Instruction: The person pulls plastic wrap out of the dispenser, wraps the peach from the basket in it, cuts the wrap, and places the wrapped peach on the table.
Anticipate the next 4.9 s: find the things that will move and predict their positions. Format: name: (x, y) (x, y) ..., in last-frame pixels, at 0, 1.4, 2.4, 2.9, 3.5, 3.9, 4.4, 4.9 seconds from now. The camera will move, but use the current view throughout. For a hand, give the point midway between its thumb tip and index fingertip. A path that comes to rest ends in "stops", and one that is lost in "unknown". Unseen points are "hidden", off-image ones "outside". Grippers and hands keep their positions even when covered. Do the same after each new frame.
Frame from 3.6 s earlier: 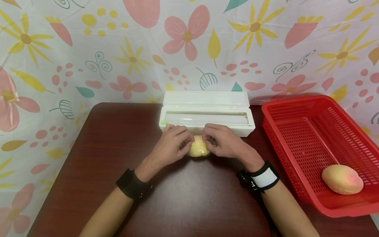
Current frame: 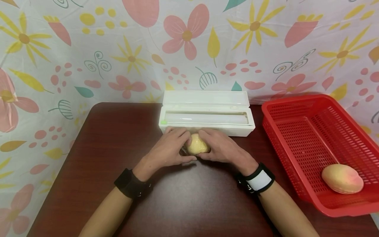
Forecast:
yellow-pink peach in clear plastic wrap: (198, 144) (202, 129) (190, 142) (185, 150) (184, 154) (187, 154) (186, 156) (186, 164)
left hand: (197, 152) (170, 112) (167, 109) (179, 114) (189, 125) (198, 135) (200, 149) (201, 162)
right hand: (205, 149) (212, 135) (203, 150) (198, 157) (197, 160) (199, 160) (197, 157) (195, 159)

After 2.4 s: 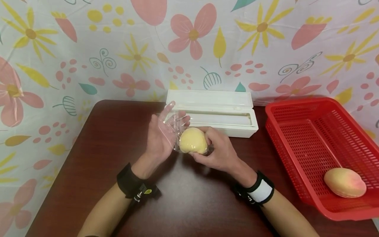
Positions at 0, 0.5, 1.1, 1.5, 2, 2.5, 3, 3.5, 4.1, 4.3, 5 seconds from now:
yellow-pink peach in clear plastic wrap: (193, 141) (188, 149) (187, 153) (190, 153) (190, 155) (189, 163) (188, 166) (188, 169) (190, 170) (190, 169) (191, 164)
left hand: (172, 108) (184, 113) (193, 124) (202, 135) (204, 149) (205, 161) (208, 166) (207, 164) (202, 158) (202, 158) (197, 152)
right hand: (206, 150) (201, 156) (200, 159) (202, 159) (200, 157) (198, 158) (195, 159) (201, 162) (196, 160) (196, 159) (207, 144)

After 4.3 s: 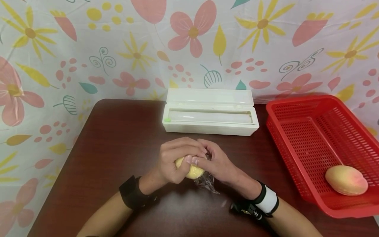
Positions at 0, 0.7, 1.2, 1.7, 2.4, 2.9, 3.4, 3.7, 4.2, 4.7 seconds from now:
yellow-pink peach in clear plastic wrap: (191, 168) (192, 163) (184, 157) (186, 150) (193, 155) (191, 160) (195, 162) (196, 168) (200, 176) (204, 197)
left hand: (202, 157) (198, 151) (192, 141) (193, 135) (199, 140) (198, 142) (200, 144) (204, 147) (207, 150) (203, 165)
right hand: (196, 158) (208, 142) (216, 140) unknown

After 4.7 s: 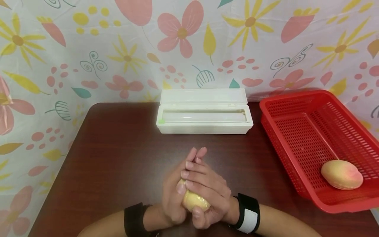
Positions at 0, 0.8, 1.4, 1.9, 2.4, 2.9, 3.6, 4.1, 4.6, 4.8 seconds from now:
yellow-pink peach in clear plastic wrap: (195, 198) (196, 197) (195, 191) (196, 185) (195, 182) (193, 179) (192, 179) (194, 181) (191, 172) (192, 168)
left hand: (194, 166) (202, 191) (210, 187) (211, 183) (210, 179) (208, 174) (207, 173) (207, 175) (203, 167) (206, 162)
right hand: (198, 194) (208, 185) (206, 174) (206, 169) (203, 164) (202, 163) (201, 162) (204, 166) (199, 154) (198, 150)

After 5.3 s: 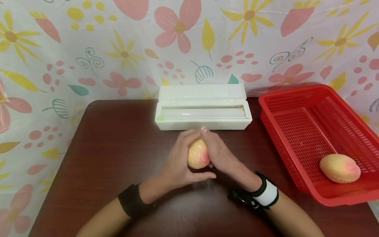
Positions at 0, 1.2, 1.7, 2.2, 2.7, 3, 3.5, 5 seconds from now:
yellow-pink peach in clear plastic wrap: (198, 154) (195, 142) (197, 142) (197, 142) (198, 144) stops
left hand: (216, 155) (205, 142) (205, 142) (203, 141) (203, 144) (203, 146) (202, 147) (195, 145)
right hand: (206, 139) (203, 133) (203, 142) (204, 144) (206, 147) (206, 148) (206, 149) (210, 143)

